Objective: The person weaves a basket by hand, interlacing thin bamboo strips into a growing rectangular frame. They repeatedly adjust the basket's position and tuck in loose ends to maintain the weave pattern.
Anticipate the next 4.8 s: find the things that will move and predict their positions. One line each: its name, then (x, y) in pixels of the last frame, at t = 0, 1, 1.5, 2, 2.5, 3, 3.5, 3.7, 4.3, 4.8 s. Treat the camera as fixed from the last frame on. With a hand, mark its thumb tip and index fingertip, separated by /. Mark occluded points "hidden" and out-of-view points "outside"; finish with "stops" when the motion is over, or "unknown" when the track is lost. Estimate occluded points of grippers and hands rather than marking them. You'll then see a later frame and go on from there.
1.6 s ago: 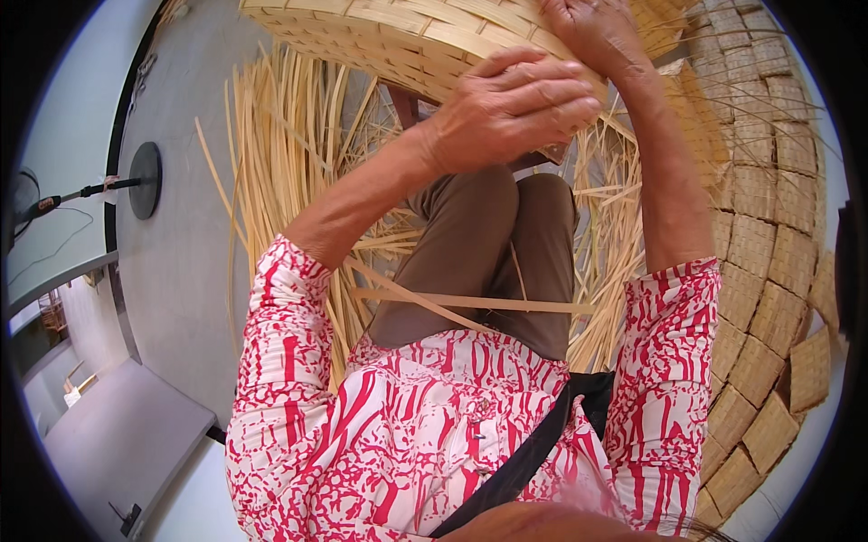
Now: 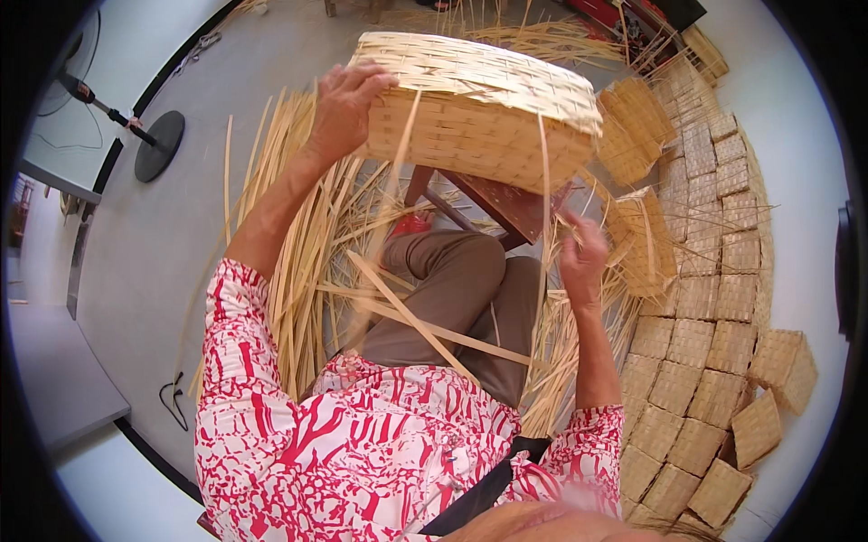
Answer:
woven rectangular bamboo basket: (477, 111) (509, 127) (507, 146) (516, 167) (504, 122) (527, 156) stops
thin bamboo strip: (547, 196) (520, 257) (583, 68) (543, 124) (534, 163) (489, 248) (483, 255) (492, 230) (521, 207) (523, 191)
left hand: (374, 101)/(400, 83) (515, 251)/(526, 248) (570, 130)/(574, 132) (552, 117)/(544, 125) (532, 160)/(531, 172) (480, 257)/(492, 273) (477, 261)/(481, 274) (477, 240)/(480, 252) (457, 237)/(472, 236) (486, 166)/(490, 145)
right hand: (564, 231)/(566, 209) (571, 161)/(573, 153) (587, 124)/(584, 123) (568, 128)/(570, 127) (564, 157)/(566, 151) (493, 230)/(482, 237) (501, 222)/(487, 231) (482, 230)/(479, 231) (501, 214)/(488, 218) (477, 227)/(468, 241)

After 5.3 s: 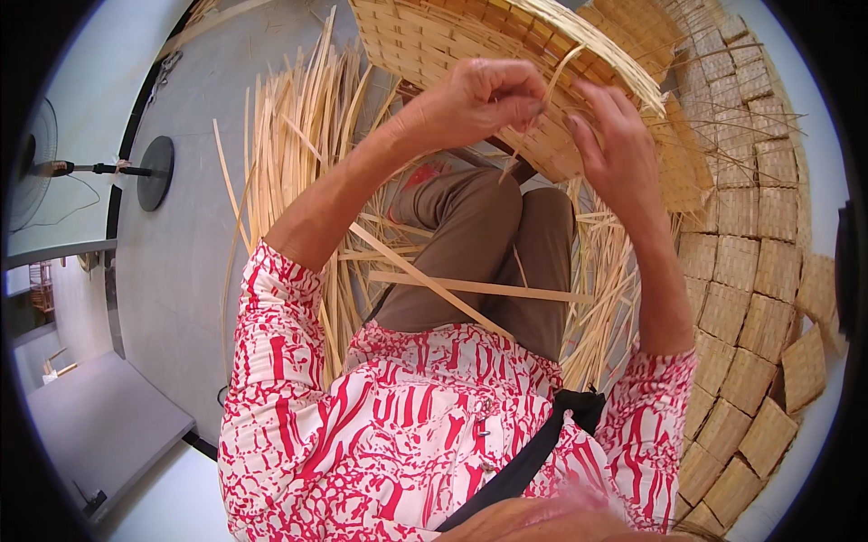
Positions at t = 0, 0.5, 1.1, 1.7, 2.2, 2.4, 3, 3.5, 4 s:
woven rectangular bamboo basket: (522, 54) (540, 112) (536, 127) (542, 133) (546, 137) (538, 136) (543, 135) (541, 135) (557, 141)
thin bamboo strip: (547, 98) (583, 53) (599, 80) (601, 68) (589, 86) (585, 73) (587, 73) (589, 76) (585, 100)
left hand: (539, 107)/(539, 110) (568, 62)/(567, 59) (570, 90)/(579, 84) (574, 86)/(573, 80) (565, 100)/(564, 99) (558, 87)/(558, 84) (557, 89)/(558, 88) (561, 89)/(560, 86) (555, 110)/(555, 109)
right hand: (573, 114)/(579, 80) (556, 115)/(539, 88) (558, 122)/(542, 107) (550, 125)/(535, 105) (548, 135)/(539, 113) (548, 134)/(534, 104) (557, 134)/(545, 101) (554, 136)/(540, 114) (568, 133)/(562, 122)

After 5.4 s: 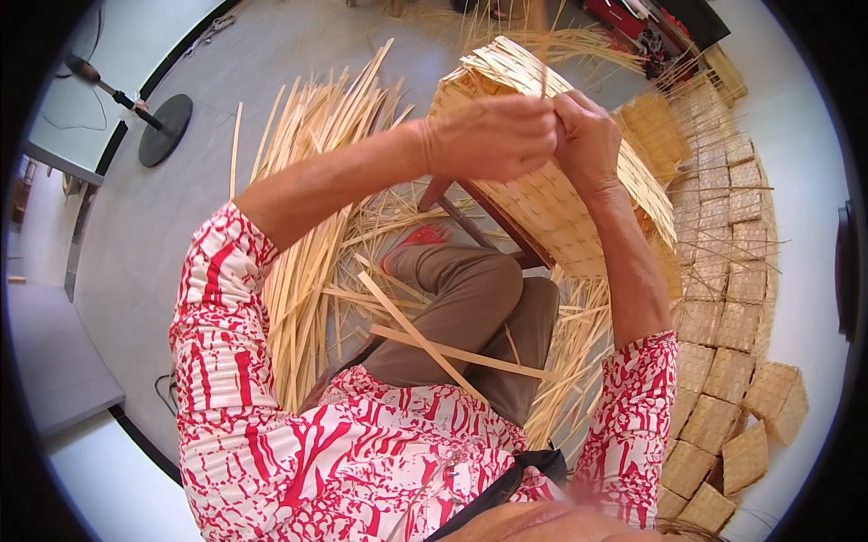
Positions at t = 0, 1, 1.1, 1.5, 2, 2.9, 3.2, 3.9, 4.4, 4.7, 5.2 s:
woven rectangular bamboo basket: (556, 169) (540, 171) (518, 167) (532, 157) (537, 147) (537, 147) (537, 147) (537, 147) (537, 147) (541, 141) (536, 164)
thin bamboo strip: (544, 81) (439, 187) (431, 195) (445, 236) (447, 180) (456, 181) (469, 158) (486, 134) (502, 117) (507, 118) (525, 95)
left hand: (512, 147)/(526, 145) (516, 85)/(516, 82) (494, 88)/(496, 87) (506, 88)/(507, 94) (443, 184)/(453, 194) (452, 194)/(453, 208) (464, 170)/(467, 177) (443, 189)/(447, 183) (481, 146)/(486, 145) (481, 147)/(483, 144) (494, 131)/(501, 120)
right hand: (546, 107)/(550, 111) (539, 89)/(544, 96) (516, 85)/(523, 94) (514, 91)/(522, 98) (498, 156)/(501, 147) (466, 161)/(461, 173) (457, 164)/(461, 168) (466, 149)/(464, 159) (475, 169)/(478, 163) (513, 129)/(523, 109) (504, 136)/(497, 124)

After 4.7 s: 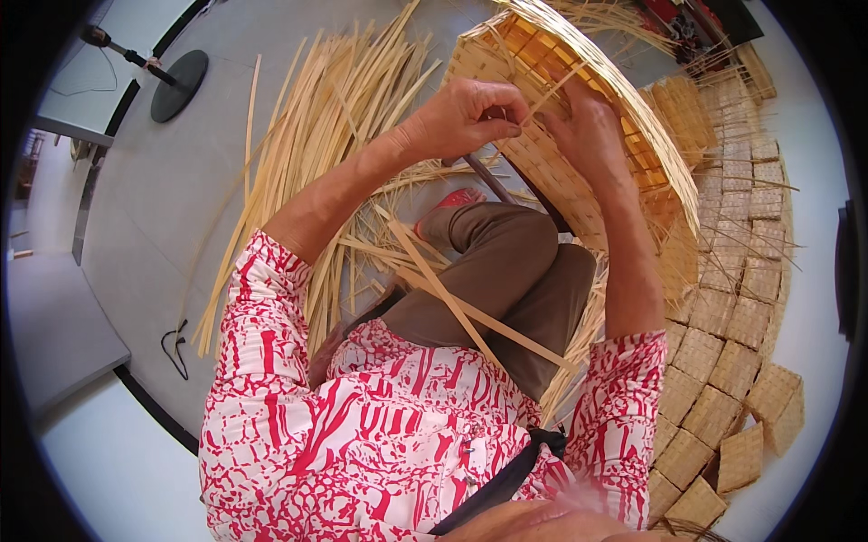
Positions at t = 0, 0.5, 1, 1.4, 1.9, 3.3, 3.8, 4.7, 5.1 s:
woven rectangular bamboo basket: (576, 122) (570, 144) (570, 139) (568, 145) (568, 147) (570, 158) (567, 159) (575, 156) (600, 156)
thin bamboo strip: (545, 98) (566, 77) (580, 64) (584, 68) (593, 64) (564, 94) (577, 79) hidden hidden
left hand: (517, 123)/(519, 121) (532, 111)/(540, 100) (544, 100)/(547, 89) (546, 105)/(550, 93) (547, 102)/(555, 92) (533, 112)/(534, 106) (545, 107)/(542, 102) (543, 95)/(544, 84) (592, 127)/(593, 109)
right hand: (548, 107)/(560, 88) (539, 113)/(533, 100) (539, 121)/(524, 105) (538, 124)/(528, 113) (533, 121)/(522, 101) (522, 139)/(513, 106) (528, 135)/(515, 99) (535, 107)/(525, 76) (639, 206)/(654, 184)

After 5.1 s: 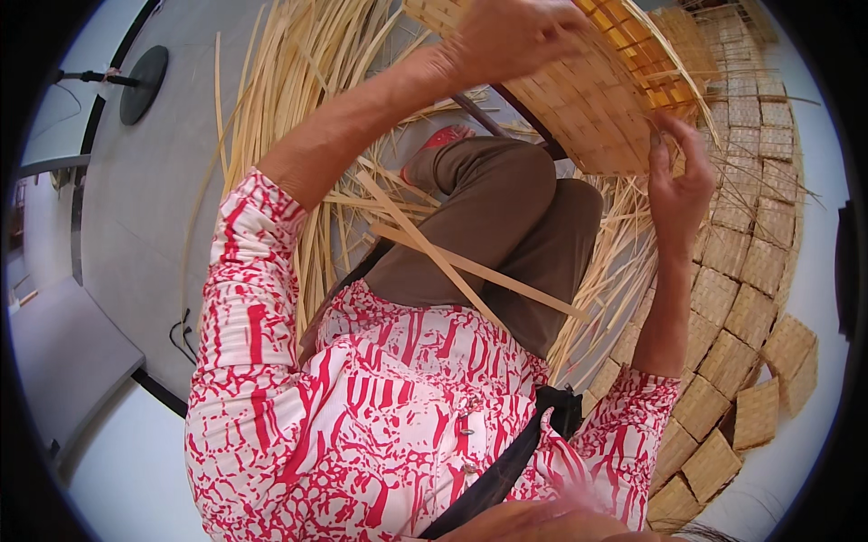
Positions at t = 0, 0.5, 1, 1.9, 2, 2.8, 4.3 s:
woven rectangular bamboo basket: (590, 75) (568, 97) (563, 96) (543, 45) (538, 43) (534, 27) (558, 70)
left hand: (576, 40)/(574, 21) (613, 76)/(611, 71) (591, 88)/(600, 76) (511, 124)/(508, 117) (510, 125)/(506, 117) (439, 61)/(440, 56) (509, 97)/(507, 88)
right hand: (644, 130)/(657, 105) (595, 107)/(583, 74) (590, 107)/(576, 74) (629, 105)/(631, 64) (623, 104)/(623, 62) (626, 113)/(631, 66) (604, 88)/(594, 35)

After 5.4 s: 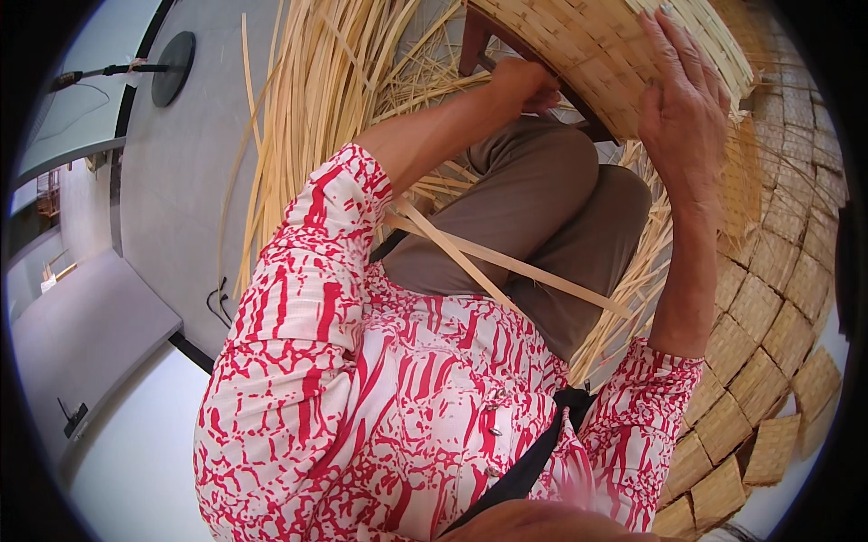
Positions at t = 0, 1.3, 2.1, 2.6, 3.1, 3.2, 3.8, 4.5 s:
woven rectangular bamboo basket: (610, 47) (610, 53) (609, 50) (610, 57) (605, 45) (597, 30) outside (595, 27)
left hand: (550, 79)/(554, 83) (515, 72)/(518, 67) (560, 75)/(560, 67) (558, 78)/(560, 67) (573, 67)/(550, 71) (568, 75)/(539, 72) (499, 10)/(489, 2) (499, 4)/outside
right hand: (669, 88)/(660, 24) (672, 92)/(660, 24) (667, 87)/(662, 27) (666, 90)/(663, 27) (665, 90)/(656, 22) (665, 92)/(662, 24) outside outside

